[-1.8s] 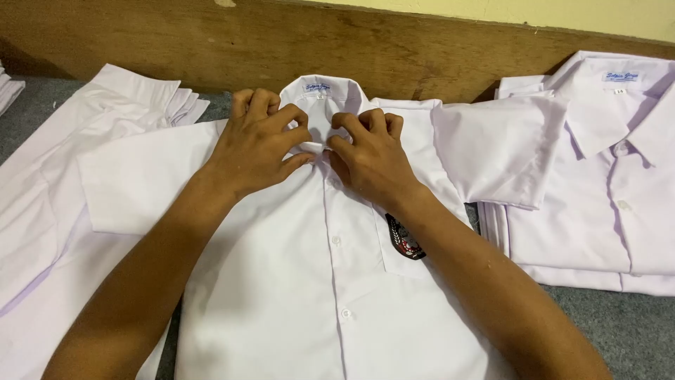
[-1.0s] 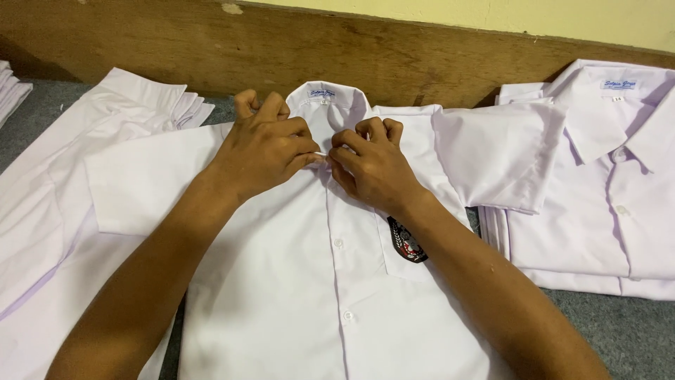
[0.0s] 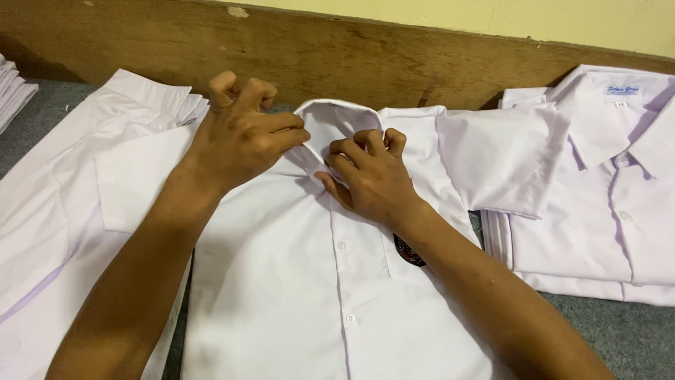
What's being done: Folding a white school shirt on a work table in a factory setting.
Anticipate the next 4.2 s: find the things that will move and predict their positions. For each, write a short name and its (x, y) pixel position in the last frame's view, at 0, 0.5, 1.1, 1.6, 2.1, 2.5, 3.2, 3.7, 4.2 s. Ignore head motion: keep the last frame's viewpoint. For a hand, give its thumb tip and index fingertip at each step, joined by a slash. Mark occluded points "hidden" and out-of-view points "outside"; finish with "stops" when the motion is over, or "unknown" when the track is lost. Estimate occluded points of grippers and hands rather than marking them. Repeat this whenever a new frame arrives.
left hand: (288, 106)/(302, 137) (281, 93)/(286, 121) (285, 106)/(295, 96) (297, 135)/(300, 94) (328, 120)/(326, 117) (329, 123)/(321, 139) (294, 116)/(297, 110) (258, 139)/(260, 137) (236, 122)/(226, 114)
right hand: (316, 168)/(336, 164) (321, 175)/(334, 184) (313, 189)/(327, 194) (344, 138)/(366, 110) (367, 144)/(360, 127) (359, 131)/(357, 128) (362, 132)/(368, 122) (405, 130)/(401, 125) (418, 109)/(429, 110)

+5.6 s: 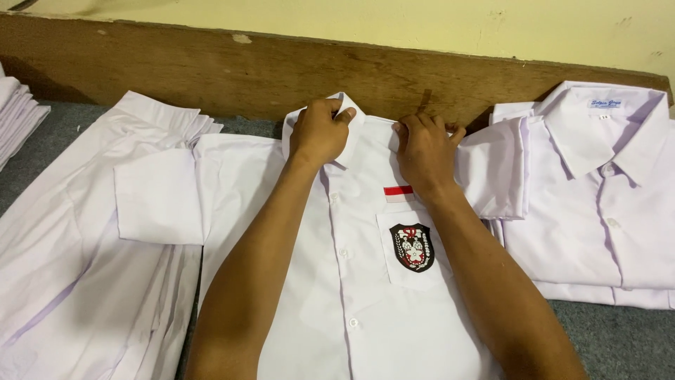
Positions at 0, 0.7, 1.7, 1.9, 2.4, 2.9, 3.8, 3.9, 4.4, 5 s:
left hand: (347, 113)/(349, 117) (356, 109)/(335, 89) (303, 82)/(308, 81) (308, 117)/(302, 109) (301, 160)/(309, 118) (313, 123)/(316, 104) (304, 112)/(303, 107) (315, 126)/(314, 110) (277, 139)/(281, 124) (273, 120)/(276, 113)
right hand: (401, 127)/(403, 126) (386, 127)/(392, 138) (390, 126)/(386, 119) (375, 136)/(371, 116) (364, 138)/(373, 104) (378, 127)/(383, 100) (390, 123)/(388, 132) (392, 120)/(390, 132) (392, 128)/(390, 126) (404, 114)/(404, 121)

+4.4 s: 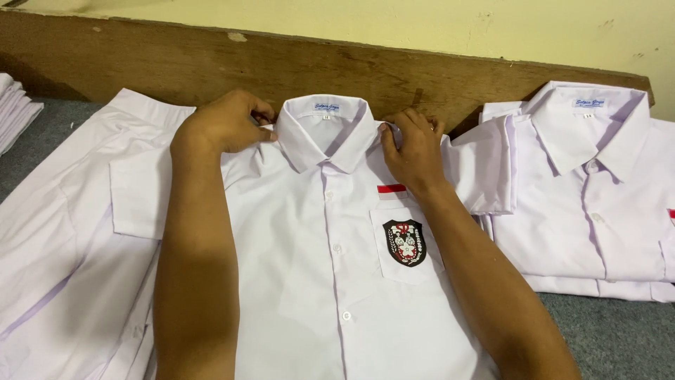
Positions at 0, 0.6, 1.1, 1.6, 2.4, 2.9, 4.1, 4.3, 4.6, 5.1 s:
left hand: (273, 139)/(277, 124) (269, 119)/(273, 112) (278, 134)/(279, 128) (311, 134)/(313, 141) (276, 136)/(274, 136) (186, 120)/(180, 151) (257, 157)/(246, 122) (301, 174)/(304, 129) (379, 271)/(386, 221) (379, 185)/(370, 149)
right hand: (386, 128)/(385, 126) (398, 114)/(398, 121) (398, 129)/(401, 122) (328, 142)/(329, 151) (361, 112)/(345, 113) (347, 117)/(334, 121) (388, 36)/(385, 49) (439, 85)/(445, 105) (430, 330)/(432, 266) (494, 209)/(531, 179)

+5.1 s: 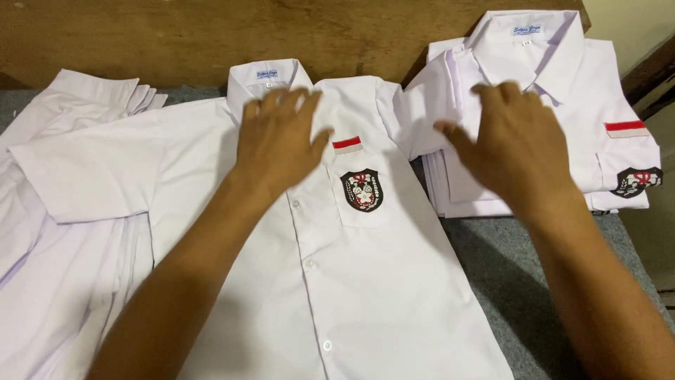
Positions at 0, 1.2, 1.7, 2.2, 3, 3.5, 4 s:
left hand: (327, 132)/(314, 97) (368, 137)/(350, 105) (354, 134)/(343, 107) (354, 135)/(340, 106) (358, 133)/(343, 104) (308, 85)/(309, 59) (288, 37)/(296, 24)
right hand: (434, 137)/(468, 105) (484, 85)/(492, 86) (359, 121)/(373, 99) (359, 96)/(359, 92) (532, 87)/(556, 59) (533, 90)/(557, 64) (532, 93)/(559, 67)

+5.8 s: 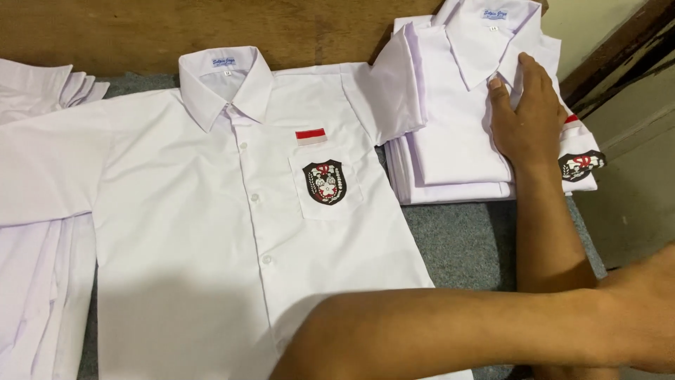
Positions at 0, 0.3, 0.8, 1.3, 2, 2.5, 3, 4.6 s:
white short-sleeved school shirt: (254, 206) (254, 206) (254, 206) (256, 204) (251, 204) (251, 204) (260, 208) (269, 206)
left hand: (654, 313)/(652, 337) (549, 272)/(520, 253) (335, 144)/(338, 148) (385, 161)/(380, 162) unknown
right hand: (498, 81)/(523, 54) (498, 79)/(523, 52) (498, 77)/(524, 51) (498, 78)/(524, 52) (497, 82)/(524, 55) (520, 60)/(527, 50) outside/(272, 362) outside/(330, 379)

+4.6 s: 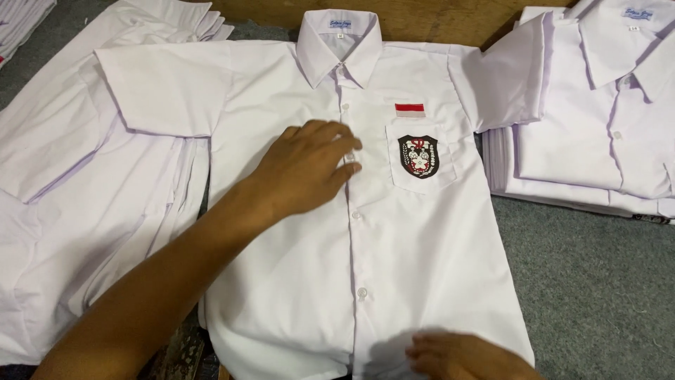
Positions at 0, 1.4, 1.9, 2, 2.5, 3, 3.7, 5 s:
white short-sleeved school shirt: (348, 177) (348, 177) (348, 177) (348, 177) (348, 177) (346, 176) (345, 169) (345, 151)
left hand: (353, 166)/(355, 151) (319, 104)/(326, 74) (237, 80)/(219, 49) (260, 79)/(255, 46) (352, 158)/(355, 122) (355, 159)/(360, 122) (355, 156)/(353, 112) (359, 158)/(352, 112)
right hand: (425, 367)/(408, 339) (349, 268)/(322, 212) (347, 266)/(324, 213) (346, 265)/(324, 213) (365, 200)/(347, 193) (345, 74)/(347, 64) (342, 66)/(349, 56) (357, 163)/(352, 134)

